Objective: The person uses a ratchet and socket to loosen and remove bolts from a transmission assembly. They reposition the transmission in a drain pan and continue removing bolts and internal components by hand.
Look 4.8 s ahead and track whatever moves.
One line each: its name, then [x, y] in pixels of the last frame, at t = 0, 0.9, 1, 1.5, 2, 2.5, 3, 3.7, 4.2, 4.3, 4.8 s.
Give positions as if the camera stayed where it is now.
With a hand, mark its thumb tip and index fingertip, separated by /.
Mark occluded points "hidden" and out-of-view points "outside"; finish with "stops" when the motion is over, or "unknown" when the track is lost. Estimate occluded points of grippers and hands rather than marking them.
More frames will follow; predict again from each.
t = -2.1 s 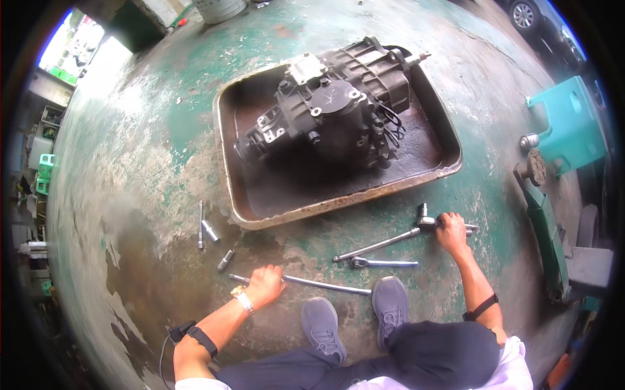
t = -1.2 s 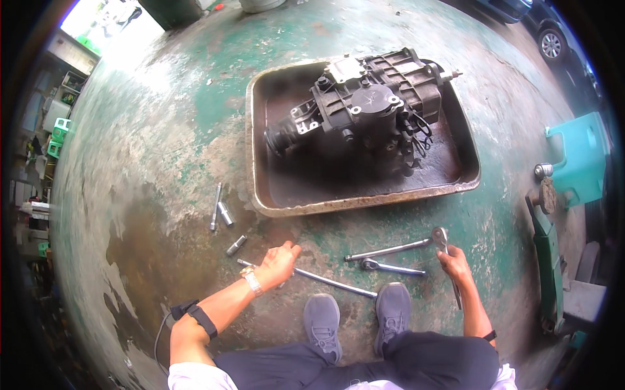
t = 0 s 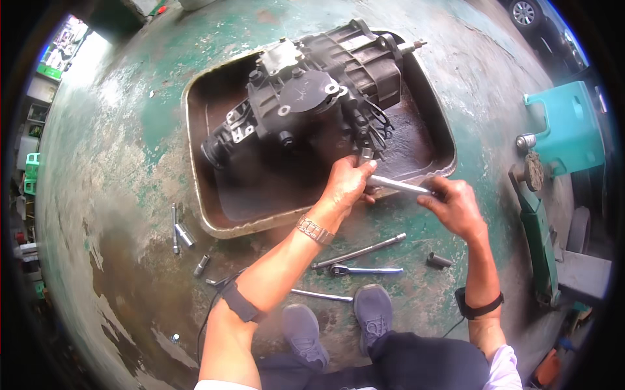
long chrome ratchet wrench with socket: [405, 187] [426, 120] [426, 114] [424, 115] [390, 112] [321, 159] [421, 141] stops
left hand: [376, 162]/[374, 168] [374, 134]/[385, 145] [373, 132]/[386, 143] [377, 132]/[386, 141] [371, 131]/[383, 140] [358, 139]/[374, 144] [378, 152]/[386, 153] [381, 150]/[381, 155] [389, 157]/[382, 157] [390, 158]/[382, 156] [390, 163]/[382, 157]
right hand: [423, 200]/[430, 193] [464, 84]/[466, 90] [455, 71]/[459, 79] [456, 66]/[455, 76] [369, 36]/[364, 47] [275, 171]/[284, 162] [474, 77]/[452, 85] [466, 108]/[452, 112] [455, 120]/[449, 121] [454, 123]/[448, 122] [450, 123]/[445, 121]

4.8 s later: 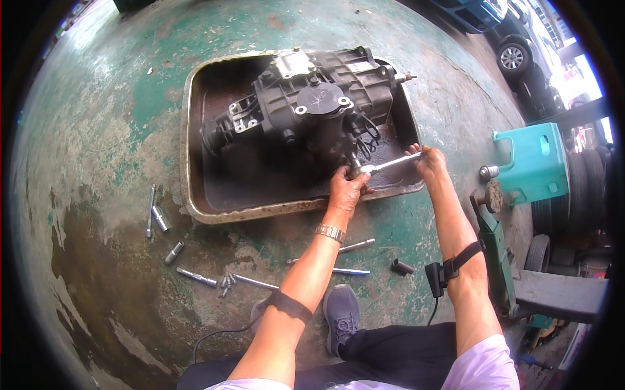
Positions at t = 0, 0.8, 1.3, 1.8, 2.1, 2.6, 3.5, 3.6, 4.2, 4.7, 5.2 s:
long chrome ratchet wrench with socket: [394, 162] [396, 159] [402, 153] [398, 146] [390, 146] [389, 146] [401, 155] [401, 157] [394, 157] [392, 154] [397, 158]
left hand: [369, 173]/[362, 168] [368, 174]/[363, 167] [365, 173]/[363, 166] [362, 170]/[363, 161] [360, 169]/[363, 161] [361, 170]/[363, 160] [364, 172]/[361, 159] [364, 172]/[362, 163] [349, 163]/[358, 169] [351, 162]/[357, 166] [360, 169]/[360, 162]
right hand: [422, 148]/[418, 145] [429, 138]/[426, 138] [436, 125]/[434, 125] [424, 111]/[421, 111] [409, 108]/[405, 107] [408, 107]/[404, 106] [438, 121]/[432, 121] [437, 125]/[432, 127] [431, 121]/[427, 125] [431, 117]/[425, 120] [437, 126]/[431, 128]

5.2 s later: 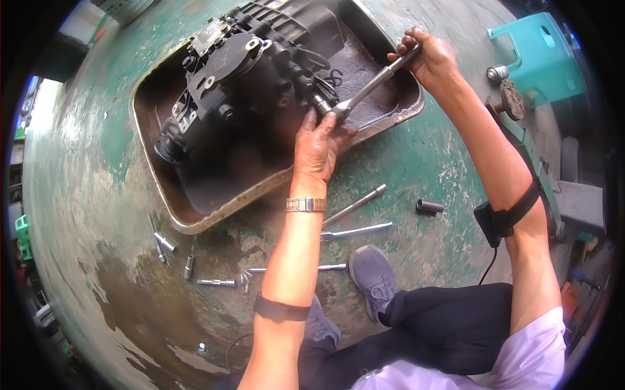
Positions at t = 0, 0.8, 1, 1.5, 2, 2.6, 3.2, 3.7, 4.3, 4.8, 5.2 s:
long chrome ratchet wrench with socket: [375, 83] [372, 83] [372, 80] [362, 73] [356, 72] [428, 169] [385, 187] stops
black deep socket: [430, 207] [430, 207] [430, 207] [430, 207] [430, 207] [430, 207] [430, 207] [428, 199] [383, 186] [334, 213] [330, 224]
left hand: [333, 112]/[333, 103] [338, 112]/[336, 102] [343, 114]/[336, 101] [342, 115]/[335, 102] [334, 112]/[336, 103] [320, 125]/[327, 131] [265, 178]/[259, 171] [261, 208]/[260, 210] [307, 227]/[304, 222] [332, 234]/[330, 218] [334, 235]/[330, 221]
right hand: [412, 30]/[405, 34] [415, 30]/[412, 36] [413, 24]/[406, 29] [399, 0]/[388, 6] [358, 21]/[352, 30] [406, 128]/[401, 141] [409, 171]/[410, 163] [433, 204]/[435, 192] [386, 201]/[382, 182] [349, 220]/[339, 188] [339, 243]/[325, 221]

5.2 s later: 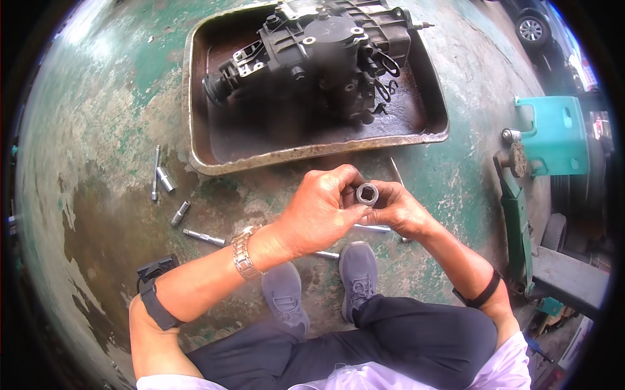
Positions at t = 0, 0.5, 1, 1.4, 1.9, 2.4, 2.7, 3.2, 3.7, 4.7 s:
black deep socket: [367, 194] [384, 143] [377, 114] [373, 104] [373, 106] [374, 109] [373, 106] [407, 111] [410, 117] [375, 108]
left hand: [361, 209]/[362, 195] [330, 173]/[325, 161] [284, 146]/[273, 138] [289, 140]/[275, 134] stops
right hand: [362, 219]/[350, 199] [386, 154]/[384, 164] [377, 124]/[378, 136] [375, 116]/[376, 126] [377, 114]/[376, 125] [379, 111]/[375, 122] [372, 115]/[374, 123] [413, 113]/[404, 109] [425, 119]/[420, 116] [388, 114]/[382, 115]

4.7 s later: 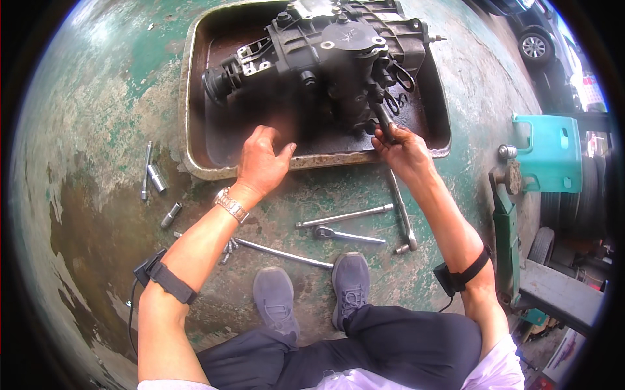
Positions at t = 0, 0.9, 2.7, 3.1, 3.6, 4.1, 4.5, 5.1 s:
black deep socket: [384, 121] [384, 120] [422, 202] [420, 206] [423, 196] [419, 202] stops
left hand: [291, 146]/[278, 139] [289, 145]/[277, 138] [274, 142]/[266, 141] [272, 142]/[265, 142] [273, 141]/[266, 141] [278, 136]/[273, 134] [271, 133]/[265, 131] [266, 132]/[262, 131]
right hand: [393, 126]/[387, 126] [386, 121]/[382, 122] [418, 213]/[420, 199] [412, 208]/[418, 208] [411, 202]/[412, 196] [401, 219]/[409, 214] [402, 226]/[408, 220] [406, 232]/[407, 227]

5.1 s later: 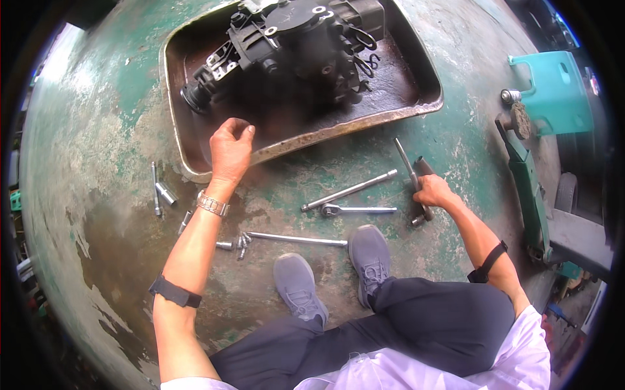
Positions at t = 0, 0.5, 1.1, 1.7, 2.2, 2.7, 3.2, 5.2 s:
long chrome ratchet wrench with socket: [414, 178] [422, 180] [418, 153] [416, 104] [412, 67] [406, 69] [409, 62] [401, 75]
left hand: [251, 126]/[247, 127] [256, 124]/[253, 125] [336, 146]/[334, 143] [374, 100]/[372, 107] [362, 77]/[368, 85] [362, 72]/[368, 83] [359, 70]/[368, 81] [371, 76]/[371, 79]
right hand: [419, 196]/[420, 191] [419, 195]/[416, 193] [414, 152]/[412, 153] [410, 99]/[403, 102] [421, 58]/[410, 60] [427, 59]/[418, 58] [424, 49]/[417, 49] [430, 64]/[423, 63]

